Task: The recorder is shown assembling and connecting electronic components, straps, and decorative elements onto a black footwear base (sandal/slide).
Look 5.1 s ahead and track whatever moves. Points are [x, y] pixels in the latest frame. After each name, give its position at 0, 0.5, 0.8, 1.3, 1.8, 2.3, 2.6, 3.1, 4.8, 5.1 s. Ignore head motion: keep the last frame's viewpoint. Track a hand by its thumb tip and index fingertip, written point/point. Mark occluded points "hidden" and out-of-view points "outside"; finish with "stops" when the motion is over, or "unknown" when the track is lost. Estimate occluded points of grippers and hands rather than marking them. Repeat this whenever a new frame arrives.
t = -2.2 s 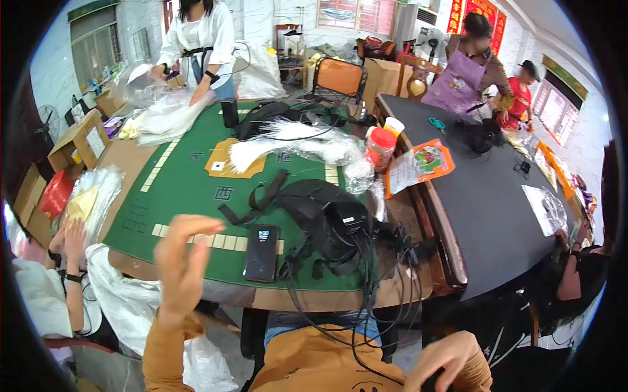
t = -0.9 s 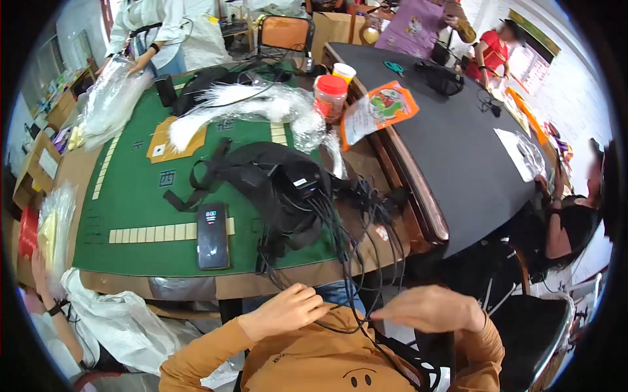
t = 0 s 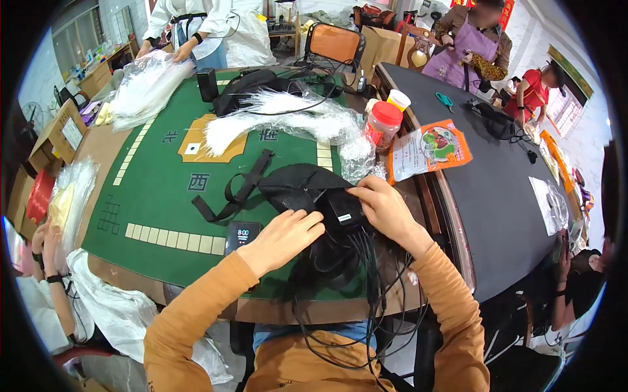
black mesh waist bag: [312, 201] [310, 205] [305, 207] [312, 222] [307, 218] [299, 216] [298, 216] [299, 212] stops
black electronic box with cables: [342, 209] [336, 221] [337, 214] stops
left hand: [306, 238]/[315, 231] [290, 224]/[299, 215] [259, 192]/[265, 176] [260, 206]/[264, 188] [274, 207]/[276, 192] [274, 202]/[276, 189] [273, 202]/[275, 195] [278, 199]/[280, 194] [276, 199]/[279, 192] [274, 196]/[276, 191]
right hand: [364, 203]/[351, 191] [338, 222]/[328, 210] [311, 182]/[304, 177] [287, 194]/[288, 185] [303, 202]/[299, 191] [284, 198]/[283, 187] [284, 198]/[284, 189] [287, 200]/[289, 191] [287, 194]/[281, 183] [284, 195]/[281, 184]

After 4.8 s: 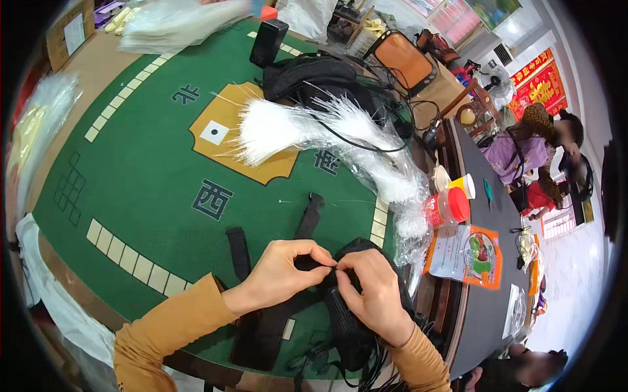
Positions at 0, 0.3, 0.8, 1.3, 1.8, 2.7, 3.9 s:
black mesh waist bag: [353, 312] [354, 309] [358, 294] [341, 277] [343, 280] [346, 283] [355, 273]
left hand: [325, 274]/[331, 266] [323, 270]/[328, 264] [311, 263]/[322, 254] [359, 314]/[370, 290] [371, 312]/[370, 308] [382, 316]/[379, 312] [322, 254]/[325, 242]
right hand: [341, 275]/[345, 266] [336, 272]/[341, 262] [380, 274]/[365, 261] [365, 279]/[362, 270] [367, 273]/[363, 267] [313, 255]/[310, 249] [317, 232]/[310, 226]

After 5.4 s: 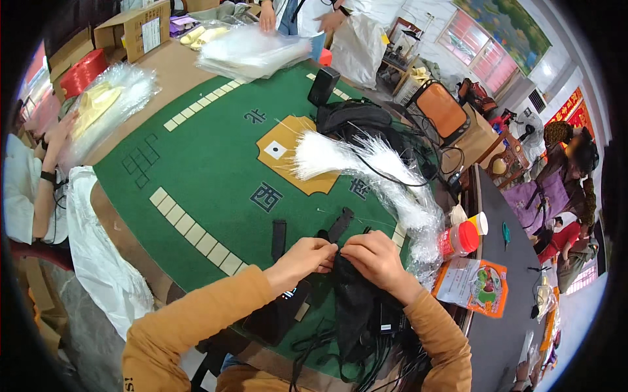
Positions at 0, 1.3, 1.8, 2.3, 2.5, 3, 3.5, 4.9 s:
black mesh waist bag: [358, 299] [357, 299] [358, 301] [359, 302] [359, 302] [359, 297] [372, 287] [379, 311]
left hand: [334, 246]/[336, 255] [335, 249]/[330, 252] [340, 260]/[332, 257] [340, 263]/[333, 255] [340, 263]/[333, 254] [337, 263]/[326, 245] [358, 301]/[354, 288] [363, 294]/[365, 286]
right hand: [349, 256]/[347, 249] [359, 276]/[354, 268] [359, 278]/[354, 272] [359, 281]/[352, 272] [359, 281]/[352, 272] [356, 265]/[352, 255] [347, 248]/[343, 241] [361, 278]/[359, 267]

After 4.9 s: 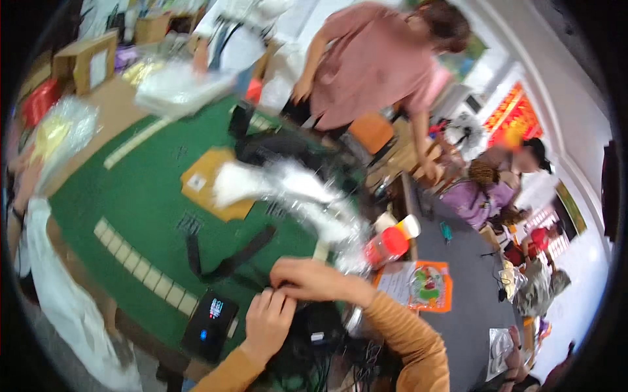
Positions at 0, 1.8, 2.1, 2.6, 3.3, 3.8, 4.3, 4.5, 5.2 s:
black mesh waist bag: [309, 323] [294, 321] [301, 326] [290, 303] [284, 311] [283, 316] [281, 324] [281, 322] [286, 319]
left hand: [290, 308]/[291, 300] [300, 322]/[302, 308] [290, 314]/[294, 300] [259, 252]/[256, 258] [259, 259]/[261, 259] [260, 259]/[263, 260] [261, 273]/[267, 266] [261, 274]/[268, 267] [261, 265]/[260, 259]
right hand: [285, 293]/[282, 284] [293, 291]/[293, 285] [284, 283]/[286, 277] [267, 262]/[266, 256] [274, 275]/[268, 269] [283, 283]/[276, 278] [288, 293]/[279, 288] [290, 295]/[280, 289] [279, 282]/[276, 278]

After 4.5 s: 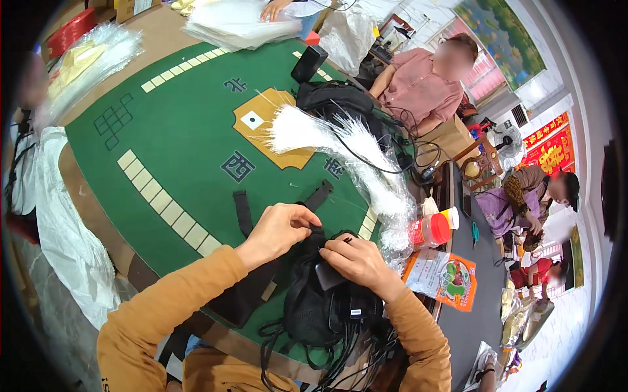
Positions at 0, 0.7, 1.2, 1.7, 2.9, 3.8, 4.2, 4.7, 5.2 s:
black mesh waist bag: [319, 289] [321, 285] [329, 273] [337, 288] [369, 293] [345, 287] [330, 276] [328, 275] [333, 279]
black electronic box with cables: [357, 303] [357, 303] [357, 303] [357, 303] [357, 303] hidden hidden hidden [339, 306]
left hand: [307, 233]/[315, 225] [304, 221]/[303, 214] [302, 217]/[301, 212] [329, 267]/[348, 258] [350, 263]/[353, 260] [326, 260]/[329, 256] [326, 260]/[331, 256] [328, 252]/[335, 249] [327, 249]/[329, 245]
right hand: [333, 260]/[325, 252] [324, 245]/[323, 240] [359, 279]/[356, 274] [354, 280]/[358, 274] [406, 310]/[403, 301] [335, 307]/[336, 294] [329, 283]/[322, 275] [320, 266]/[316, 250] [337, 313]/[348, 291]

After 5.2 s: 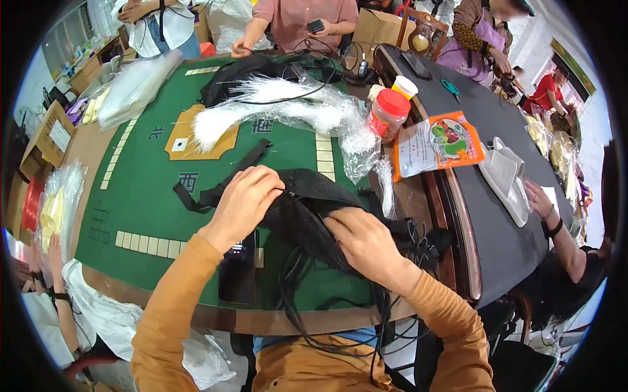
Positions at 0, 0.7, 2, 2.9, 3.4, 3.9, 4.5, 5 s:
black mesh waist bag: [306, 214] [315, 216] [310, 218] [309, 213] [329, 221] [325, 217] [319, 213] [310, 209]
black electronic box with cables: [336, 235] [340, 235] [323, 230] hidden hidden hidden hidden hidden
left hand: [279, 191]/[279, 187] [286, 195]/[287, 191] [277, 191]/[278, 186] [270, 187]/[271, 184] [306, 221]/[325, 199] [322, 221]/[331, 213] [313, 223]/[322, 216] [312, 283]/[325, 272]
right hand: [340, 243]/[330, 216] [332, 251]/[326, 214] [361, 222]/[343, 210] [324, 207]/[319, 202] [353, 223]/[353, 216] [364, 231]/[365, 221] [359, 236]/[365, 220] [366, 242]/[370, 232]

